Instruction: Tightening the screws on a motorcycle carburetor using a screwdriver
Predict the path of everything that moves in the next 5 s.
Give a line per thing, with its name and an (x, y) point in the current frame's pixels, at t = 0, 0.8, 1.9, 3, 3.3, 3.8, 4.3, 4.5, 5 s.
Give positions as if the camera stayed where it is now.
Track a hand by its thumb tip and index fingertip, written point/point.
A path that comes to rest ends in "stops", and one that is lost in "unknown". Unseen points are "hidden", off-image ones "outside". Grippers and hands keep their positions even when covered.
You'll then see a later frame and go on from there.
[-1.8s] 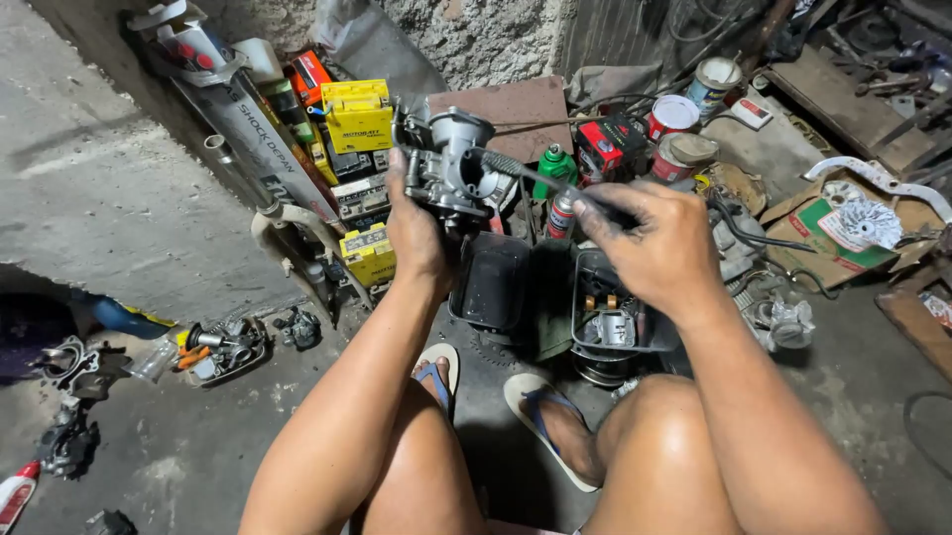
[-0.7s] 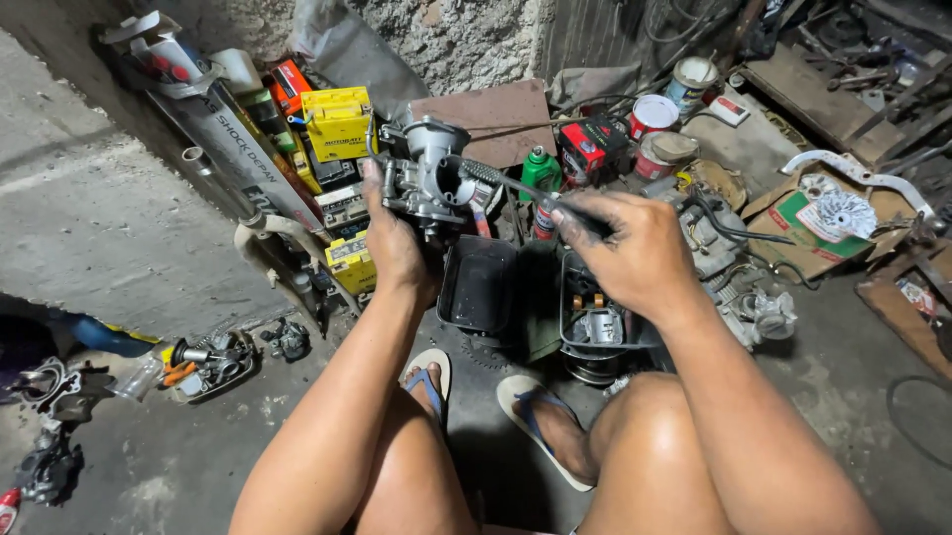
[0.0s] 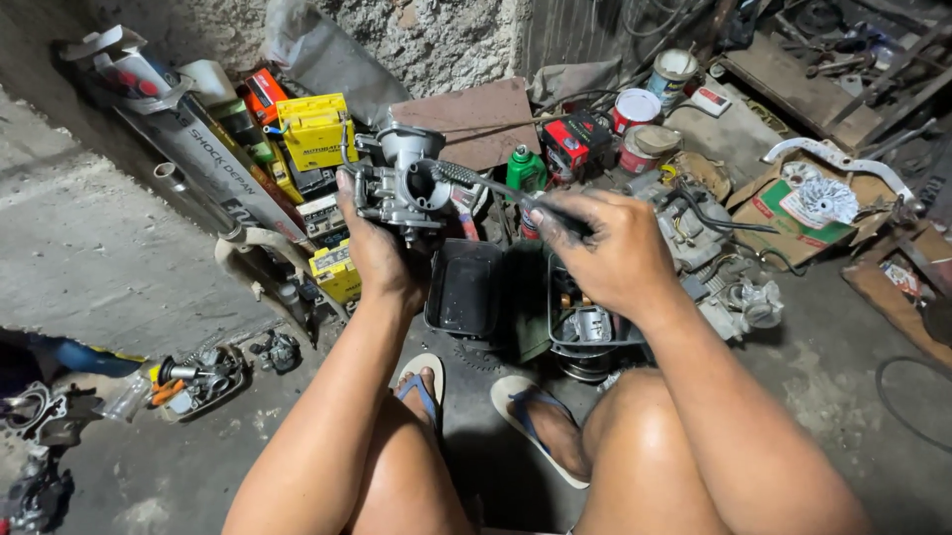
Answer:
dark toothbrush: (515, 196) (511, 213) (486, 220) (501, 207) (496, 218) (497, 224) (498, 232) (502, 227) (511, 214)
left hand: (336, 155)/(394, 162) (335, 150)/(398, 166) (309, 158)/(380, 177) (328, 158)/(395, 152) (327, 159)/(391, 152) (333, 158)/(395, 156) (331, 164)/(387, 163) (334, 160)/(397, 162) (319, 159)/(385, 164)
right hand: (538, 217)/(536, 207) (535, 230)/(535, 219) (515, 233)/(518, 224) (531, 220)/(543, 216) (526, 227)/(538, 220) (530, 241)/(537, 230) (523, 252)/(526, 237) (526, 247)/(526, 234) (532, 234)/(533, 225)

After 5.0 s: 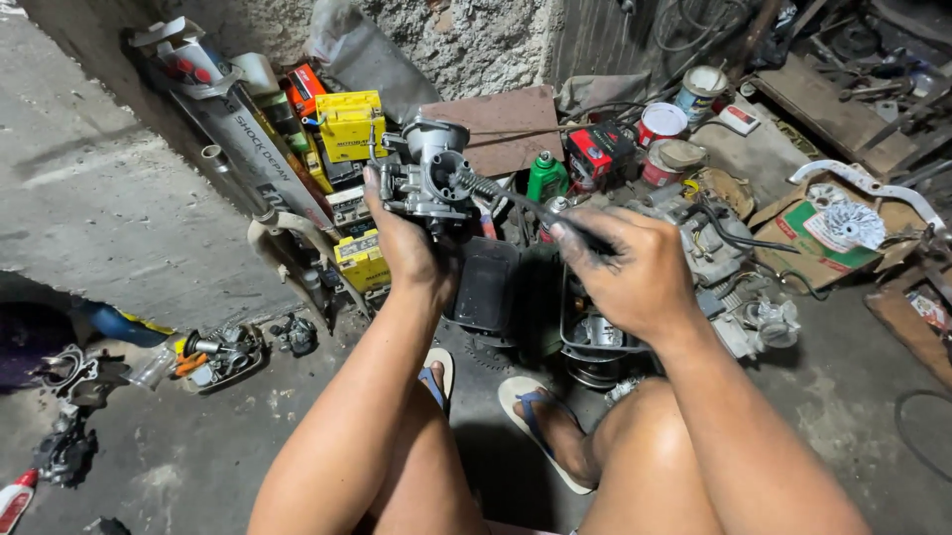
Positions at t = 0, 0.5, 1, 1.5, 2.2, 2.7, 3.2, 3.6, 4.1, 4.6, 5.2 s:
silver metal carburetor: (428, 174) (431, 176) (431, 179) (450, 176) (455, 173) (464, 171) (461, 171) (462, 174) (451, 172) stops
dark toothbrush: (535, 210) (524, 221) (528, 222) (542, 212) (549, 223) (551, 217) (552, 214) (554, 217) (567, 205) (545, 220) (544, 219)
left hand: (362, 145)/(421, 155) (356, 151)/(414, 160) (364, 155)/(424, 169) (386, 158)/(443, 168) (386, 144)/(442, 165) (403, 149)/(454, 174) (396, 141)/(450, 163) (397, 145)/(450, 166) (386, 143)/(440, 165) (392, 144)/(441, 166) (382, 147)/(437, 167)
right hand: (555, 230)/(555, 222) (546, 239)/(551, 233) (548, 239)/(552, 235) (561, 231)/(566, 224) (567, 232)/(568, 229) (575, 231)/(573, 228) (573, 235)/(578, 230) (572, 237)/(576, 231) (588, 227)/(594, 219) (572, 234)/(571, 227) (570, 236)/(569, 233)

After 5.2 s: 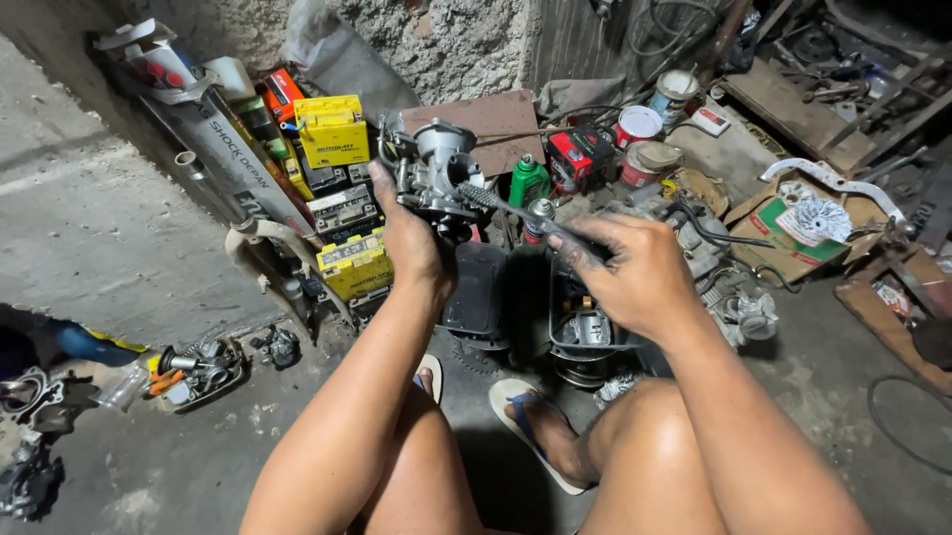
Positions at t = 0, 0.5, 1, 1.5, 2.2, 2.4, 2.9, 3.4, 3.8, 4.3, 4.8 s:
left hand: (369, 148)/(424, 169) (369, 147)/(423, 165) (372, 139)/(432, 160) (365, 137)/(430, 159) (370, 149)/(435, 169) (375, 149)/(439, 173) (374, 143)/(437, 170) (385, 145)/(442, 169) (384, 149)/(439, 172) (388, 152)/(439, 177) (396, 161)/(436, 180)

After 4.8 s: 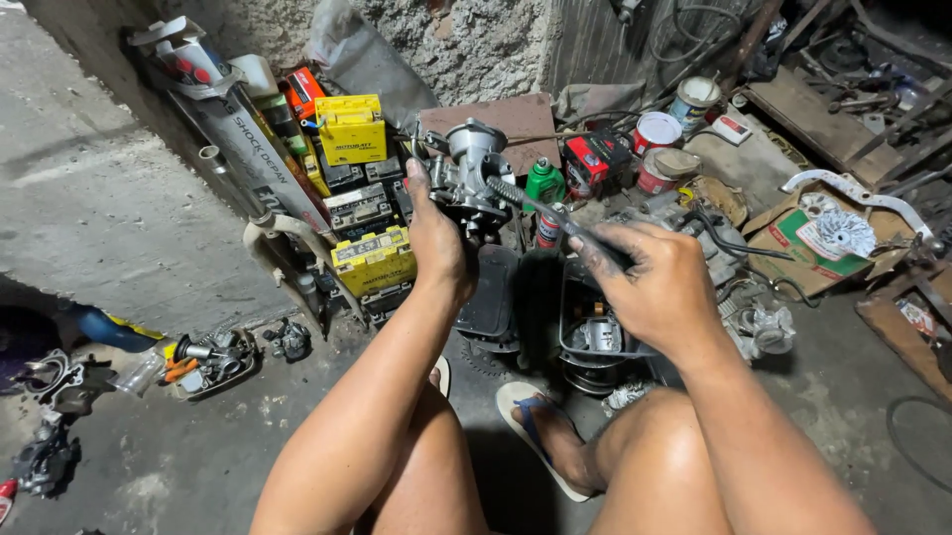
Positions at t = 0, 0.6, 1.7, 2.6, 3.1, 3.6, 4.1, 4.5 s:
dark toothbrush: (558, 217) (563, 214) (564, 209) (567, 210) (570, 207) (566, 215) (580, 199) (574, 211)
left hand: (410, 163)/(450, 183) (391, 144)/(450, 170) (412, 150)/(465, 176) (426, 161)/(442, 163) (426, 167)/(455, 180) (415, 152)/(466, 178) (409, 147)/(469, 172) (395, 148)/(463, 163)

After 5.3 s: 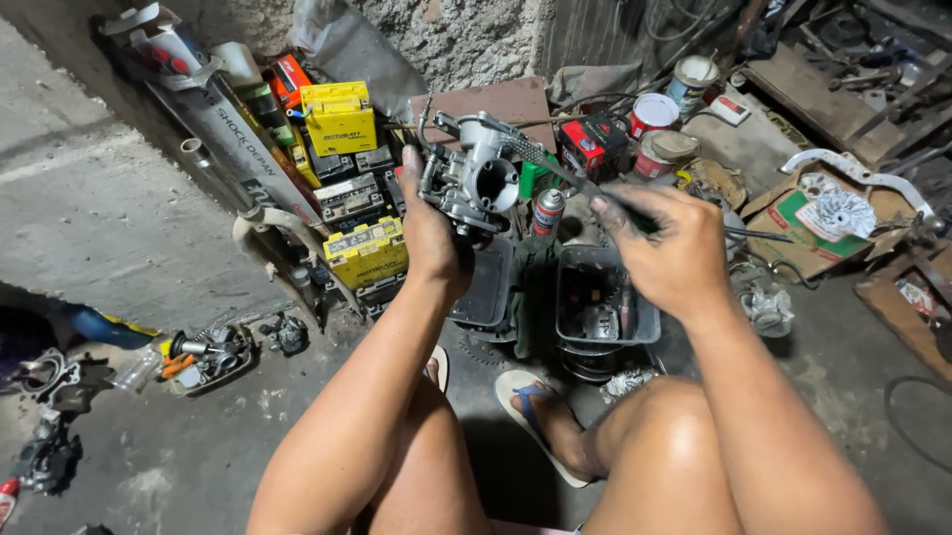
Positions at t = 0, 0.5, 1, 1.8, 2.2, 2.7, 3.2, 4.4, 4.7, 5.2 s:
silver metal carburetor: (472, 175) (489, 169) (496, 171) (428, 171) (420, 174) (441, 173) (439, 178) (449, 176) (456, 172) (460, 168)
dark toothbrush: (583, 184) (591, 176) (586, 178) (516, 217) (518, 201) (523, 207) (516, 197) (530, 193) (535, 201) (555, 191)
left hand: (409, 129)/(456, 144) (426, 153)/(434, 141) (473, 147)/(474, 152) (405, 169)/(391, 138) (399, 168)/(385, 135) (419, 167)/(404, 133) (412, 172)/(395, 136) (446, 167)/(410, 141) (465, 167)/(420, 136) (464, 161)/(417, 129)
right hand: (604, 198)/(600, 194) (611, 191)/(610, 185) (604, 193)/(608, 184) (540, 231)/(548, 222) (540, 214)/(552, 209) (543, 228)/(550, 217) (546, 220)/(551, 201) (566, 209)/(567, 202) (565, 218)/(566, 207) (584, 213)/(583, 202)

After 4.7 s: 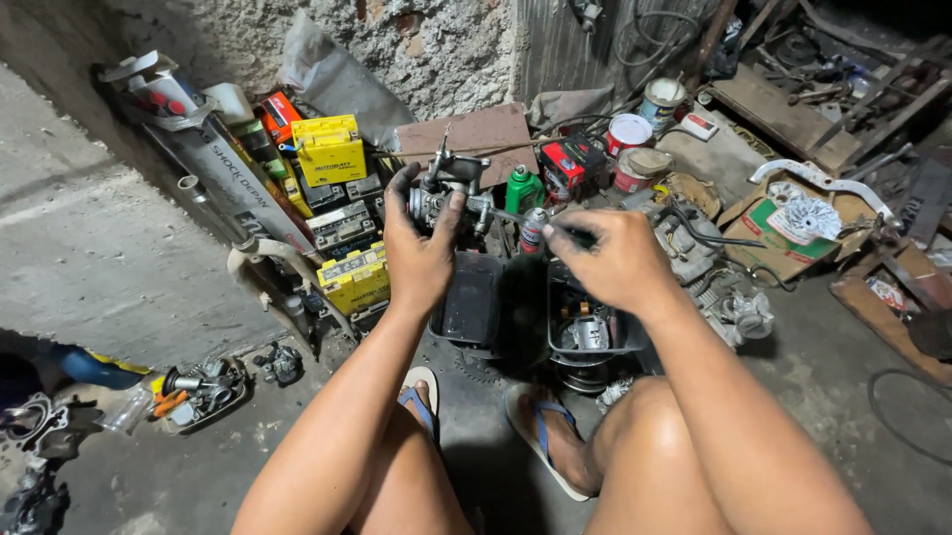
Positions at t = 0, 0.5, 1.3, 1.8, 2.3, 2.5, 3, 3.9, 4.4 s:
dark toothbrush: (524, 221) (542, 211) (545, 221) (532, 213) (527, 209) (532, 207) (527, 207) (559, 191) (540, 210)
left hand: (457, 193)/(413, 166) (456, 188)/(410, 160) (459, 185)/(414, 156) (447, 187)/(414, 157) (441, 190)/(418, 158) (446, 191)/(412, 157) (474, 200)/(418, 158) (485, 218)/(410, 149) (488, 235)/(412, 153)
right hand: (553, 236)/(554, 226) (571, 230)/(569, 220) (572, 235)/(570, 226) (554, 228)/(557, 221) (552, 230)/(553, 224) (558, 227)/(559, 219) (556, 230)/(555, 223) (584, 220)/(586, 219) (564, 224)/(568, 223)

